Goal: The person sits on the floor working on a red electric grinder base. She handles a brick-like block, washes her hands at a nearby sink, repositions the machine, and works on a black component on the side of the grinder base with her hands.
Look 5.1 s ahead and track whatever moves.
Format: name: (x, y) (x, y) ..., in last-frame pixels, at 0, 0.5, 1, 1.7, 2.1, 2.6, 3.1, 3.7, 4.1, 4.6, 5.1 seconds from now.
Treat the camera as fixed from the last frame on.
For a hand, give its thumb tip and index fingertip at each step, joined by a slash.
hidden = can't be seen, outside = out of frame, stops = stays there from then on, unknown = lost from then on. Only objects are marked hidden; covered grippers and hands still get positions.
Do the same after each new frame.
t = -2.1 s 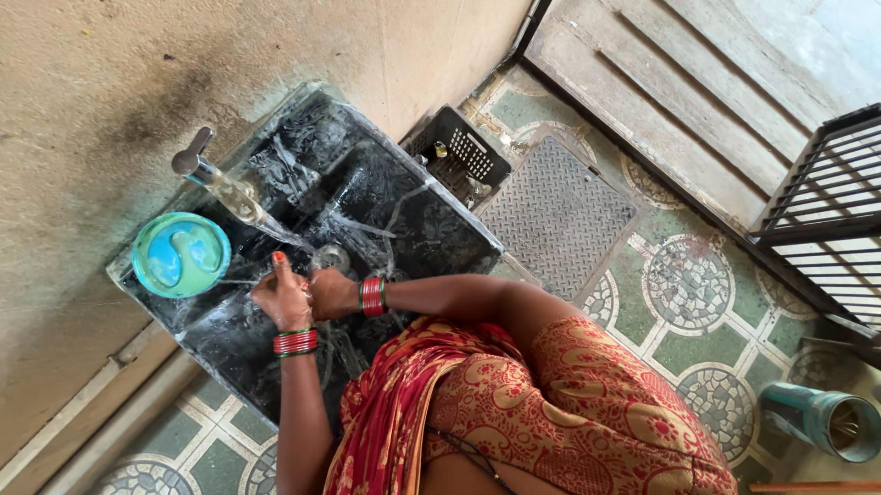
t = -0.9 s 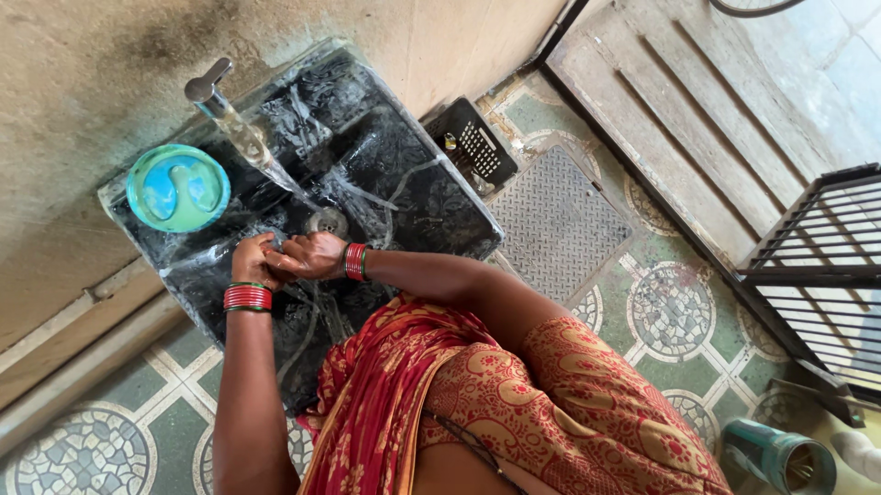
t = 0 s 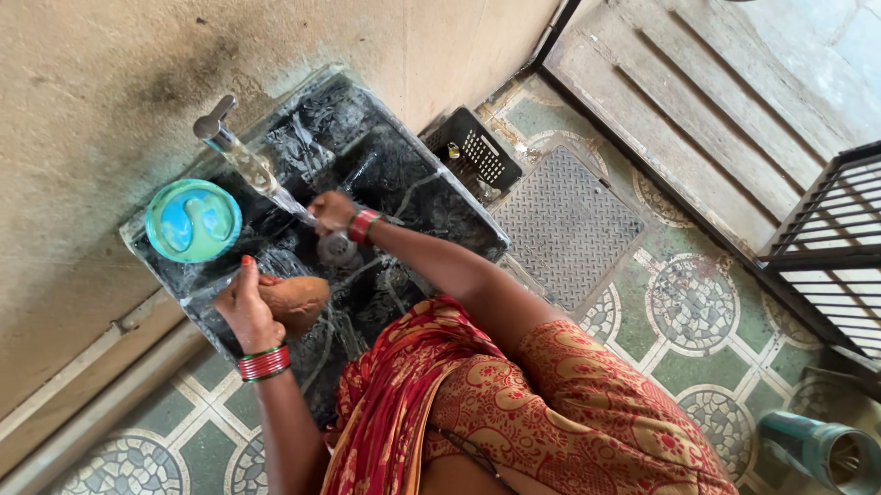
brown brick-like block: (292, 302) (293, 317) (292, 319) (317, 318) (296, 317) (299, 296) (342, 264) (419, 362) outside outside outside
left hand: (244, 259)/(265, 281) (252, 291)/(271, 301) (251, 299)/(271, 309) (280, 302)/(296, 306) (252, 302)/(275, 308) (265, 290)/(283, 287) (302, 298)/(314, 255) (394, 378)/(395, 340) outside/(476, 468) outside outside
right hand: (285, 206)/(284, 216) (295, 205)/(296, 202) (222, 153)/(212, 113) (249, 137)/(242, 82) (221, 153)/(204, 117) (292, 236)/(306, 181) (365, 288)/(358, 278) (431, 424)/(455, 352) outside/(482, 480) outside outside

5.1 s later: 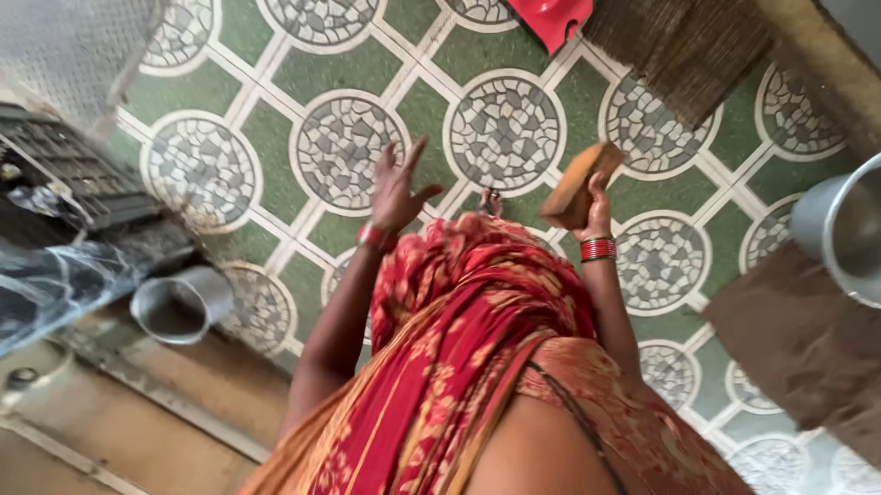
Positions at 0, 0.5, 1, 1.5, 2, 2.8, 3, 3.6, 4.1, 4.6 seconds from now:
brown brick-like block: (580, 186) (667, 113) outside outside outside outside outside outside (569, 12) (521, 31)
left hand: (443, 193)/(424, 135) (600, 139)/(630, 25) outside outside outside outside outside outside outside/(561, 21) (536, 18)/(518, 32)
right hand: (601, 162)/(580, 152) (682, 109)/(679, 105) outside outside outside outside outside outside outside/(560, 2) outside

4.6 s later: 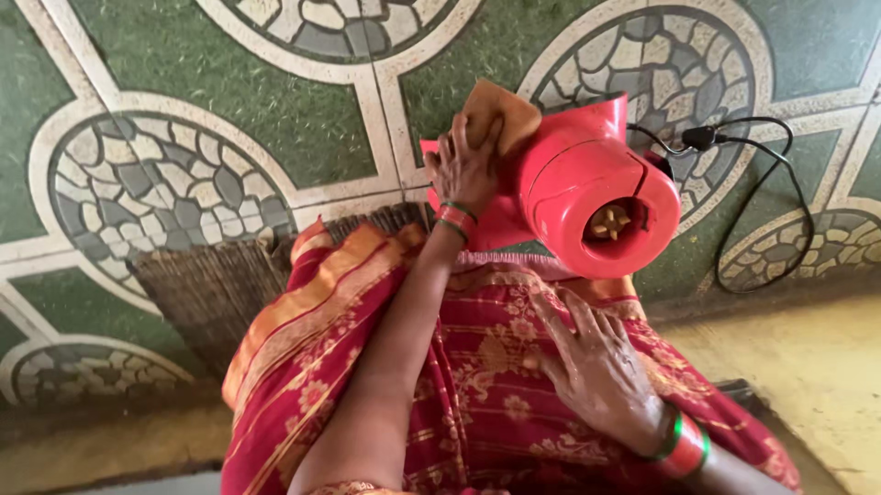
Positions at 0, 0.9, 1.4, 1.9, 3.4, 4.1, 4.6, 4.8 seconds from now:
brown brick-like block: (497, 121) (457, 86) (426, 130) (463, 178) (433, 192) (409, 187) (416, 189) (418, 188)
left hand: (493, 156)/(501, 116) (465, 94)/(438, 67) (455, 128)/(415, 93) (468, 184)/(439, 154) (464, 194)/(407, 187) (443, 196)/(395, 198) stops
right hand: (534, 356)/(541, 289) (678, 234)/(726, 184) outside outside (648, 173)/(654, 177) (610, 172)/(613, 173) (608, 177)/(613, 176) (612, 186)/(614, 189)

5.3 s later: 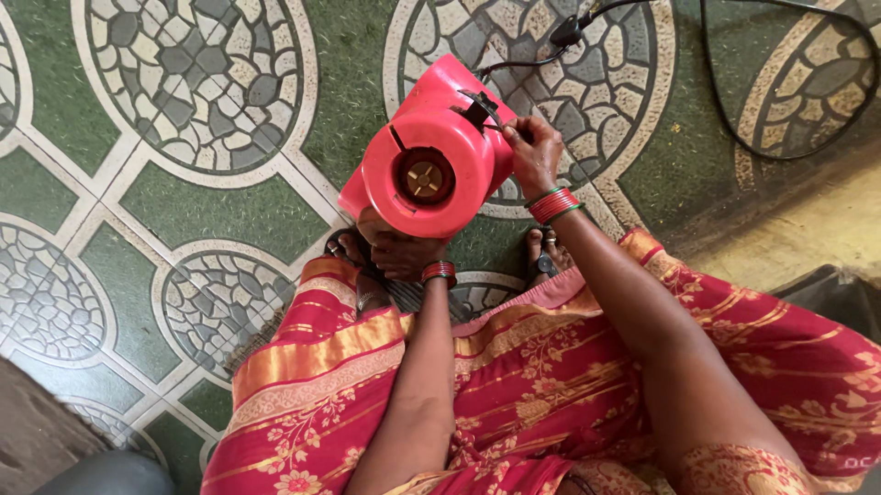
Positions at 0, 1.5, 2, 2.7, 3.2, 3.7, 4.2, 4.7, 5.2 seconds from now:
right hand: (501, 118)/(505, 119) (486, 120)/(485, 124) (496, 125)/(494, 129) (495, 130)/(497, 132) stops

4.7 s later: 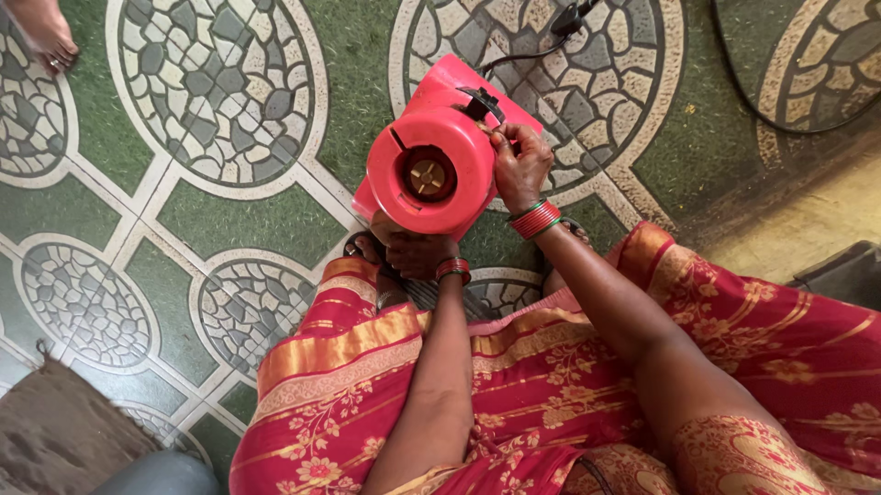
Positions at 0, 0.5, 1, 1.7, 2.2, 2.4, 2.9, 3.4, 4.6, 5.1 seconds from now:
brown brick-like block: (388, 227) (395, 219) (404, 220) (360, 230) (346, 203) (331, 230) (306, 221) stops
small thin stick: (486, 129) (497, 123) (528, 87) (638, 83) (570, 79) (519, 101) hidden hidden hidden hidden
left hand: (414, 220)/(376, 237) (412, 211)/(375, 228) (431, 206)/(379, 206) (382, 208)/(330, 208) (356, 186)/(324, 204) (335, 174)/(318, 168) (408, 157)/(381, 137) (417, 157)/(383, 139) (410, 157)/(379, 141) (408, 155)/(380, 140)
right hand: (498, 131)/(501, 133) (501, 128)/(507, 131) (535, 77)/(532, 85) (631, 72)/(640, 63) (590, 64)/(595, 59) (537, 100)/(535, 98) (501, 119)/(492, 114) (490, 119)/(483, 106) (507, 129)/(500, 118) (498, 140)/(486, 116)

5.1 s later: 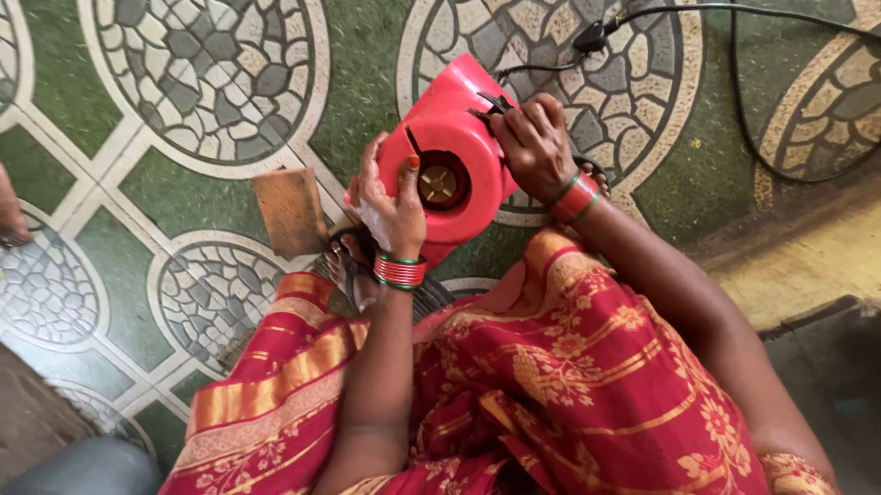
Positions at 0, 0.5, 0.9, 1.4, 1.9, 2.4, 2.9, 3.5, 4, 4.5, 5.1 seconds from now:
right hand: (506, 150)/(498, 124) (511, 148)/(504, 123) (517, 148)/(518, 147) (514, 155)/(515, 148) (508, 155)/(508, 150) (507, 153)/(506, 149) (508, 153)/(507, 148) (508, 161)/(510, 153) (508, 149)/(505, 142) (511, 135)/(514, 126) (522, 144)/(526, 142)

